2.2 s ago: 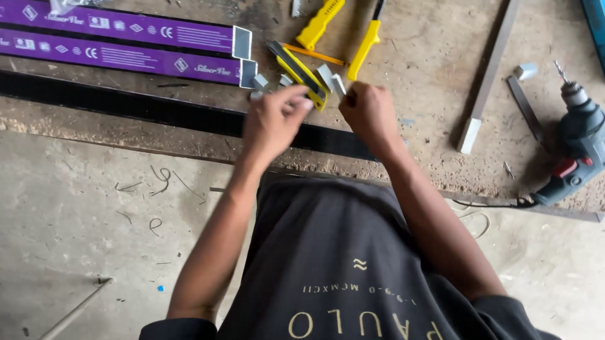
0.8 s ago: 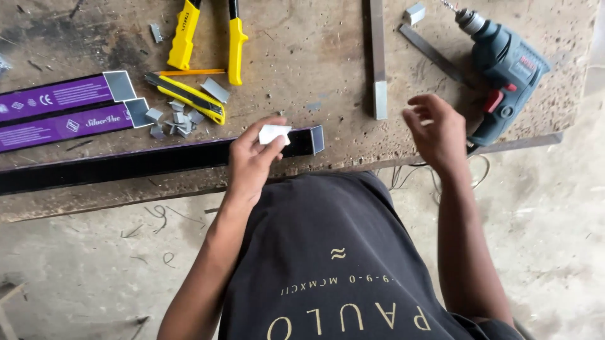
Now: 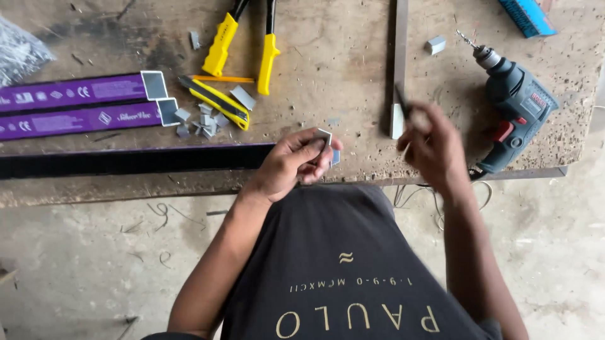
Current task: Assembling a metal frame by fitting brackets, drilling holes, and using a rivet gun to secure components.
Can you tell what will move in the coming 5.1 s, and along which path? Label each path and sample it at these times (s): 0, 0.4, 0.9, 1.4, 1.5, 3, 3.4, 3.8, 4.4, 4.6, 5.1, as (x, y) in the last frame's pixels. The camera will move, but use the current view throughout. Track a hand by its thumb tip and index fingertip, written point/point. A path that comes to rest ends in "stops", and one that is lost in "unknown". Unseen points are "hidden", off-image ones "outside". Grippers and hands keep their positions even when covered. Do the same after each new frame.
small aluminium angle bracket: (324, 139) (299, 159) (273, 146) hidden hidden (273, 159) (230, 105) (285, 129) (292, 105) (263, 105) (243, 126)
flat metal file: (405, 106) (308, 158) (277, 141) (281, 152) (282, 154) (319, 133) (285, 183) (299, 132) (280, 131) (262, 81) (276, 146)
left hand: (321, 145)/(336, 148) (297, 140)/(305, 164) (280, 141)/(291, 159) (255, 142)/(297, 156) (251, 143)/(299, 155) (250, 150)/(291, 170) (200, 93)/(253, 121) (263, 106)/(306, 80) (266, 106)/(265, 83) (250, 123)/(249, 99) (244, 137)/(233, 121)
right hand: (414, 130)/(408, 105) (323, 203)/(314, 160) (296, 205)/(294, 151) (302, 218)/(291, 177) (303, 221)/(292, 181) (327, 210)/(325, 154) (317, 245)/(303, 201) (318, 208)/(315, 159) (303, 197)/(296, 152) (289, 182)/(280, 130) (310, 224)/(302, 166)

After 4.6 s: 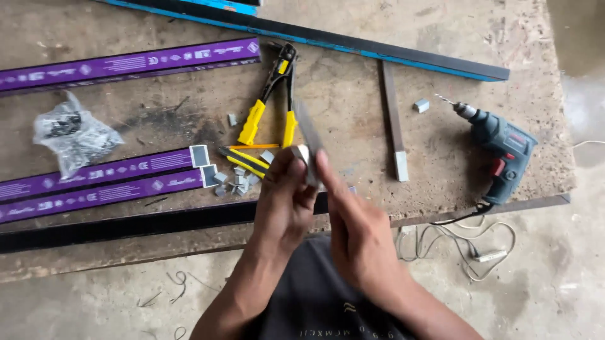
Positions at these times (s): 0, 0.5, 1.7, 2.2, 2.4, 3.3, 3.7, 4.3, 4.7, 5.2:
small aluminium angle bracket: (302, 157) (297, 169) (300, 191) (293, 172) (251, 162) (303, 169) (308, 175) (285, 181) (305, 155) (322, 132)
flat metal file: (310, 137) (325, 179) (315, 168) (316, 153) (329, 198) (315, 165) (386, 151) (306, 153) (301, 182) (439, 218)
left hand: (294, 170)/(291, 153) (298, 176)/(290, 166) (300, 197)/(291, 193) (281, 183)/(272, 178) (241, 164)/(232, 160) (281, 166)/(277, 159) (313, 187)/(293, 157) (264, 157)/(298, 138) (286, 151)/(314, 140) (341, 173)/(340, 158)
right hand: (331, 210)/(323, 169) (355, 236)/(344, 192) (343, 239)/(332, 199) (339, 232)/(327, 193) (355, 240)/(345, 206) (359, 221)/(345, 184) (398, 205)/(399, 167) (326, 213)/(316, 172) (316, 240)/(312, 197) (441, 253)/(446, 225)

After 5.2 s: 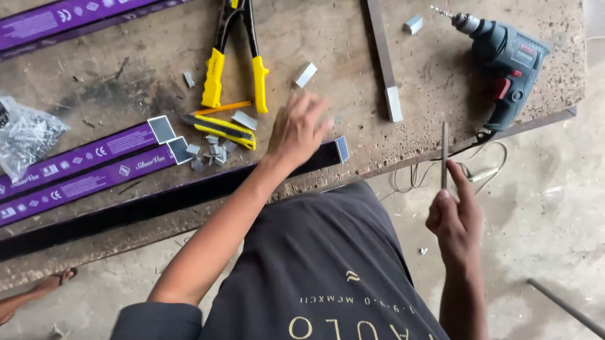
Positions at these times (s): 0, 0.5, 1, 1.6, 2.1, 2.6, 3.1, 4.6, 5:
small aluminium angle bracket: (244, 120) (244, 113) (222, 147) (199, 149) (241, 163) (226, 149) hidden (234, 120) (237, 127)
flat metal file: (444, 156) (410, 126) (261, 118) (281, 140) (288, 126) (299, 123) (250, 92) (250, 132) (234, 99)
left hand: (330, 119)/(327, 100) (249, 113)/(249, 111) (266, 132)/(262, 130) (238, 142)/(239, 141) (252, 155)/(248, 156) (215, 123)/(253, 107) (248, 104)/(299, 85) (226, 100)/(248, 98) (217, 115)/(238, 126)
right hand: (447, 194)/(451, 163) (423, 165)/(422, 132) (306, 173)/(282, 130) (325, 195)/(306, 155) (339, 201)/(318, 154) (341, 182)/(317, 135) (309, 182)/(282, 136) (300, 195)/(279, 149) (303, 192)/(266, 146)

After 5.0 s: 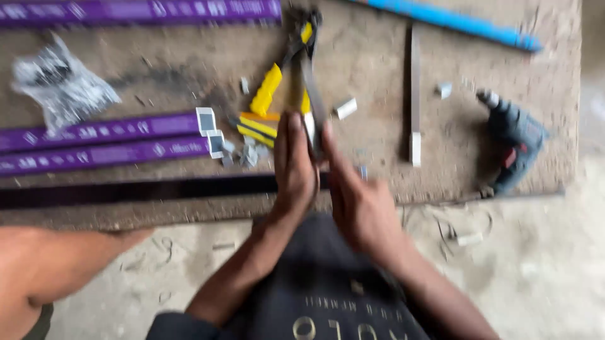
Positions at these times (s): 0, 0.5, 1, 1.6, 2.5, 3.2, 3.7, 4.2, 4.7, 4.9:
small aluminium angle bracket: (345, 108) (345, 108) (345, 108) (345, 108) (345, 108) (345, 108) (349, 102) (371, 168) (369, 171) (335, 187)
small aluminium angle bracket: (309, 129) (341, 178) (322, 136) (289, 99) (312, 140) (316, 125) (316, 109) stops
flat metal file: (316, 106) (369, 92) (372, 71) (297, 129) (310, 73) (397, 105) stops
left hand: (284, 117)/(297, 132) (353, 150)/(354, 156) (299, 167)/(313, 118) (261, 103)/(263, 86) (293, 131)/(301, 131) (325, 125)/(321, 122) (332, 134)/(327, 125) (363, 167)/(364, 165) (359, 175)/(360, 171) (327, 188)/(330, 184)
right hand: (341, 202)/(325, 152) (351, 170)/(352, 150) (338, 140)/(347, 147) (324, 198)/(311, 158) (347, 157)/(322, 113) (363, 113)/(362, 94) (341, 116)/(348, 100) (371, 182)/(361, 149) (442, 171)/(468, 148) (518, 146)/(536, 144)

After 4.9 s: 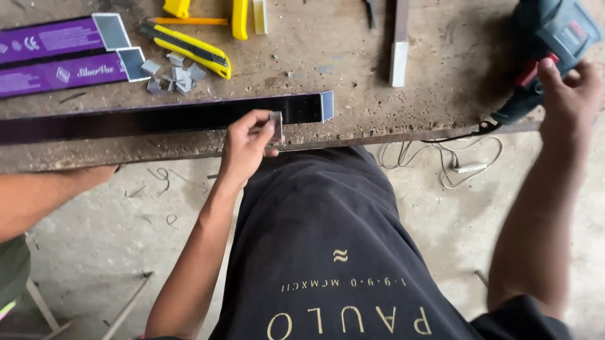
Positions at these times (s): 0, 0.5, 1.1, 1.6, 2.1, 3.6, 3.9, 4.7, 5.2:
small aluminium angle bracket: (276, 127) (284, 152) (280, 168) (324, 159) (386, 145) (376, 139) (374, 138) stops
blue-grey corded electric drill: (556, 33) (530, 58) (447, 257) (561, 207) (597, 163) (446, 210) (439, 211) (439, 208) (433, 204)
left hand: (274, 126)/(279, 122) (283, 146)/(290, 136) (290, 160)/(303, 159) (328, 160)/(333, 141) (375, 146)/(378, 141) (379, 137)/(380, 141) (378, 134)/(380, 141) (379, 133)/(380, 139) (378, 131)/(380, 127)
right hand: (545, 62)/(571, 60) (544, 82)/(539, 65) (429, 298)/(438, 273) (527, 259)/(533, 220) (570, 223)/(568, 177) (472, 259)/(464, 195) (472, 260)/(459, 199) (466, 258)/(458, 197) (466, 251)/(447, 183)

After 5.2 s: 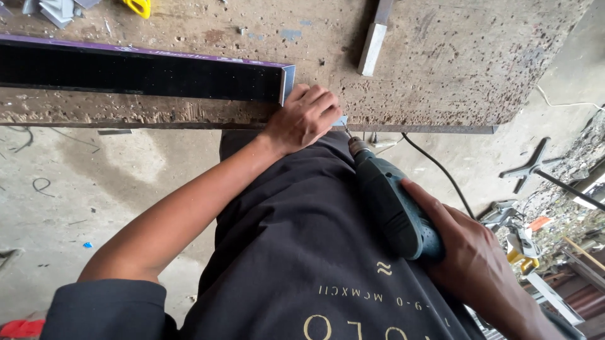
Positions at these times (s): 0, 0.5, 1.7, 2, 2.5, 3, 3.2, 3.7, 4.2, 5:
small aluminium angle bracket: (339, 121) (336, 116) (334, 113) (327, 118) (331, 119) (331, 119) (332, 119) (330, 120) (332, 120) (335, 117)
blue-grey corded electric drill: (394, 206) (388, 216) (384, 202) (389, 207) (373, 211) (369, 212) (369, 211) (367, 210) (366, 211) (362, 204)
left hand: (336, 113)/(338, 109) (327, 102)/(348, 87) (325, 98)/(344, 79) (322, 102)/(343, 84) (324, 100)/(341, 82) (320, 100)/(343, 83) (319, 102)/(343, 83) (323, 105)/(342, 84) (327, 102)/(344, 84) (325, 109)/(345, 84)
right hand: (414, 250)/(407, 185) (419, 245)/(402, 187) (402, 237)/(392, 178) (407, 246)/(405, 181) (393, 252)/(389, 189) (389, 253)/(382, 192) (390, 252)/(381, 193) (387, 253)/(381, 192) (387, 254)/(378, 192) (404, 244)/(370, 180)

